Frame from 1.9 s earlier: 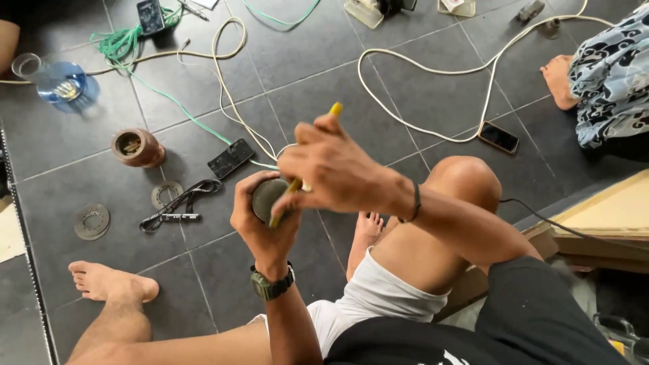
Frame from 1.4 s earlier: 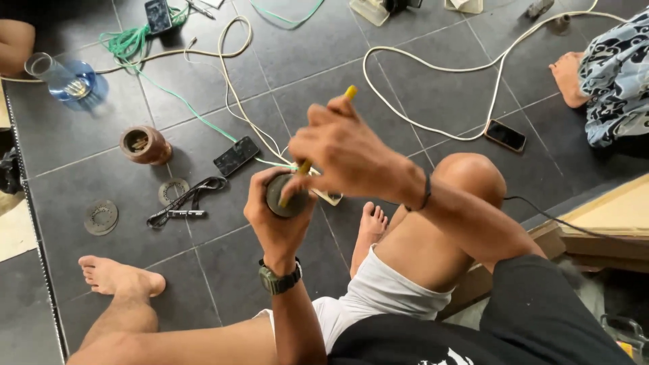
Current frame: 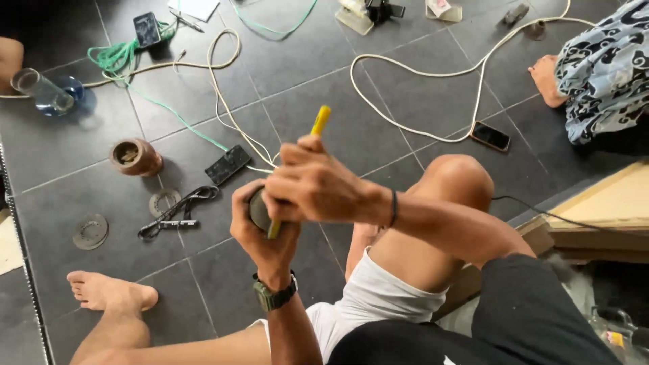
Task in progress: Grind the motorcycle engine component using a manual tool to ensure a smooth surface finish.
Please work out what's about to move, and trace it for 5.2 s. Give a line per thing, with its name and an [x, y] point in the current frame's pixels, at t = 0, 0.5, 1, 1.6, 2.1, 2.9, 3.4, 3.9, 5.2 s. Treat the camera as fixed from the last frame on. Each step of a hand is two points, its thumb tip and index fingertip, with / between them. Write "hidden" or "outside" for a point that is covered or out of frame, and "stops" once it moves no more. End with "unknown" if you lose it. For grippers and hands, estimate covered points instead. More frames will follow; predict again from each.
yellow-handled hand tool: [300, 170] [314, 169] [319, 161] [323, 151] [320, 155] [316, 169] [319, 167] [318, 171] [313, 170]
round dark grey engine component: [269, 209] [277, 217] [270, 219] [280, 215] [290, 215] [297, 210] [296, 208] [287, 212] [294, 212]
left hand: [287, 196]/[267, 186] [300, 202]/[273, 192] [291, 204]/[266, 197] [301, 207]/[275, 194] [305, 205]/[282, 193] [307, 206]/[290, 193] [310, 202]/[291, 191] [302, 208]/[281, 192] [309, 205]/[287, 191]
right hand: [259, 193]/[283, 192] [278, 177]/[311, 188] [285, 178]/[315, 191] [288, 165]/[318, 179] [283, 166]/[314, 180] [283, 178]/[310, 194] [282, 181]/[310, 194] [281, 185]/[308, 196] [269, 189]/[292, 193]

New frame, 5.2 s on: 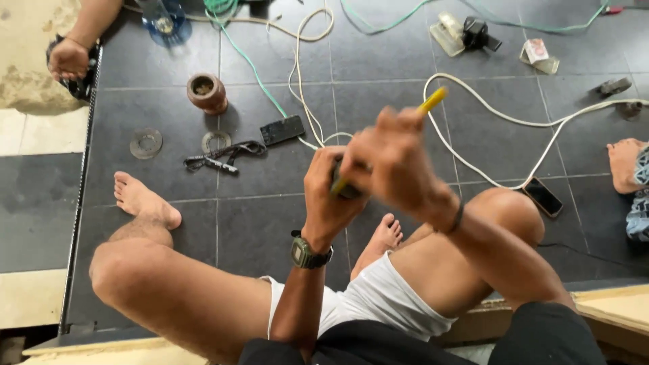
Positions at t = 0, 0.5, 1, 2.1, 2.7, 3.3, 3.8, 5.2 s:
yellow-handled hand tool: [388, 141] [398, 134] [403, 134] [394, 140] [390, 147] [394, 135] [387, 148] [398, 138]
right hand: [342, 144]/[361, 155] [352, 139]/[371, 154] [357, 138]/[376, 156] [349, 140]/[368, 157] [345, 148]/[366, 163] [350, 139]/[371, 157] [345, 147]/[365, 163] [355, 140]/[375, 162]

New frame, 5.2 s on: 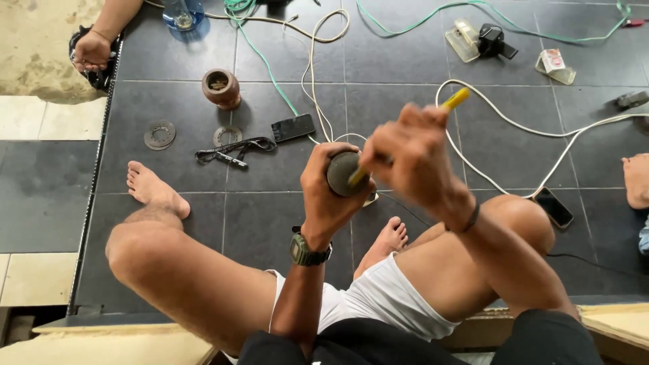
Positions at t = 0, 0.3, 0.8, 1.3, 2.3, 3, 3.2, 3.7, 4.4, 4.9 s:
yellow-handled hand tool: [409, 137] [417, 122] [410, 129] [404, 139] [416, 143] [448, 93] [429, 104] [417, 117] [348, 118] [299, 128]
round dark grey engine component: [348, 173] [350, 174] [351, 175] [346, 175] [358, 168] [379, 167] [373, 161] [370, 159] [316, 180] [282, 197]
left hand: [365, 173]/[353, 151] [366, 176]/[355, 152] [367, 179]/[356, 153] [364, 179]/[350, 155] [387, 179]/[367, 146] [396, 168]/[386, 143] [389, 161]/[380, 138] [392, 162]/[375, 139] [344, 181]/[309, 155] [307, 193]/[265, 175]
right hand: [366, 138]/[385, 160] [366, 132]/[385, 149] [373, 128]/[395, 152] [361, 144]/[382, 165] [360, 145]/[378, 170] [389, 114]/[414, 131] [382, 115]/[406, 132] [370, 131]/[394, 144] [304, 136]/[345, 154] [263, 150]/[304, 165]

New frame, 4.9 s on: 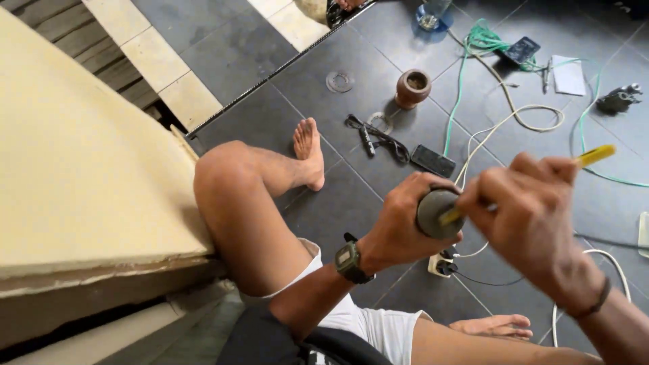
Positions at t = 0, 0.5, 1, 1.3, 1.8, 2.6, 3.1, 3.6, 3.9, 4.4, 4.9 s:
yellow-handled hand tool: [527, 184] [569, 194] [565, 210] [577, 203] [573, 211] [533, 212] [533, 220] [532, 222] [555, 234] [595, 283] [638, 297]
round dark grey engine component: [441, 213] [462, 219] [467, 222] [464, 221] [466, 228] [441, 224] [445, 229] [446, 230] [456, 240] [479, 267] [516, 274]
left hand: [461, 229]/[450, 187] [478, 240]/[479, 200] [483, 241]/[484, 204] [484, 240]/[482, 204] [484, 251]/[484, 212] [462, 237]/[457, 202] [466, 242]/[461, 207] [467, 245]/[464, 210] [478, 252]/[475, 224] [501, 287]/[503, 254] [532, 298]/[538, 266]
right hand: [473, 171]/[496, 210] [511, 180]/[533, 219] [502, 194]/[519, 225] [497, 195]/[509, 220] [505, 196]/[520, 229] [475, 191]/[493, 222] [480, 199]/[491, 229] [477, 200]/[484, 230] [492, 211]/[512, 247] [521, 249]/[541, 291] [576, 260]/[587, 304]

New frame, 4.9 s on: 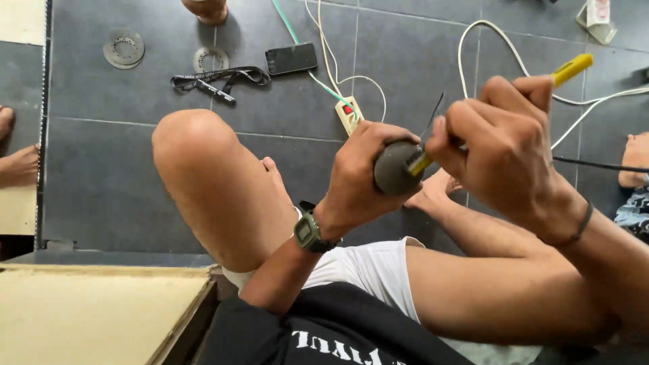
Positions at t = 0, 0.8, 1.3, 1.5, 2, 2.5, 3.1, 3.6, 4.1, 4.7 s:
yellow-handled hand tool: [500, 115] [487, 157] [519, 156] [544, 154] [608, 146] [640, 147] [581, 101] [587, 97] [584, 80] [576, 63]
round dark grey engine component: [400, 168] [401, 189] [406, 185] [417, 183] [433, 183] [493, 172] [477, 132] [478, 114] [463, 104] [442, 102]
left hand: [425, 178]/[410, 148] [418, 185]/[415, 162] [425, 183]/[429, 156] [435, 191]/[439, 161] [458, 191]/[461, 160] [515, 173]/[527, 148] [494, 140]/[500, 113] [495, 129]/[500, 99] [486, 122]/[486, 89] [464, 119]/[465, 78]
right hand: [436, 114]/[467, 152] [418, 154]/[438, 181] [463, 140]/[483, 185] [463, 140]/[478, 180] [479, 153]/[510, 176] [560, 114]/[580, 164] [519, 79]/[522, 117] [519, 79]/[523, 117] [511, 71]/[511, 106] [505, 54]/[511, 98]

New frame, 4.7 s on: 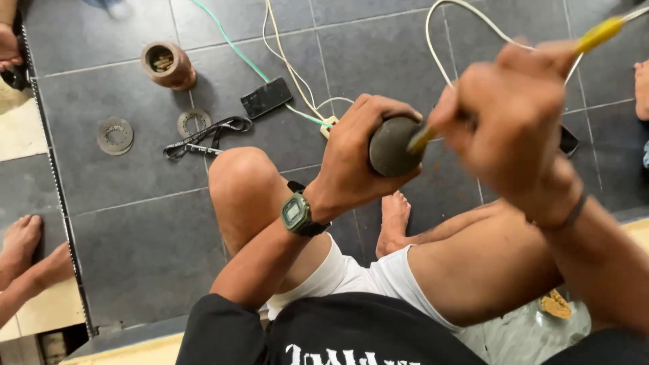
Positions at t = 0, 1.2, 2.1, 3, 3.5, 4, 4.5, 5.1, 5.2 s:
yellow-handled hand tool: [515, 85] [524, 102] [504, 135] [587, 149] [610, 157] [576, 187] [574, 167] [564, 165] [572, 157]
round dark grey engine component: [396, 146] [402, 149] [415, 163] [454, 187] [474, 192] [469, 192] [426, 184] [397, 176] [398, 170]
left hand: [424, 156]/[412, 120] [431, 163]/[420, 127] [438, 173]/[433, 138] [478, 195]/[477, 165] [493, 202]/[493, 177] [490, 204]/[498, 175] [444, 205]/[444, 160] [412, 192]/[413, 142] [413, 190]/[412, 140]
right hand: [443, 90]/[462, 128] [436, 120]/[447, 142] [439, 127]/[443, 154] [517, 137]/[516, 171] [541, 145]/[535, 169] [543, 163]/[537, 191] [542, 151]/[531, 177] [551, 142]/[529, 177] [553, 135]/[531, 169]

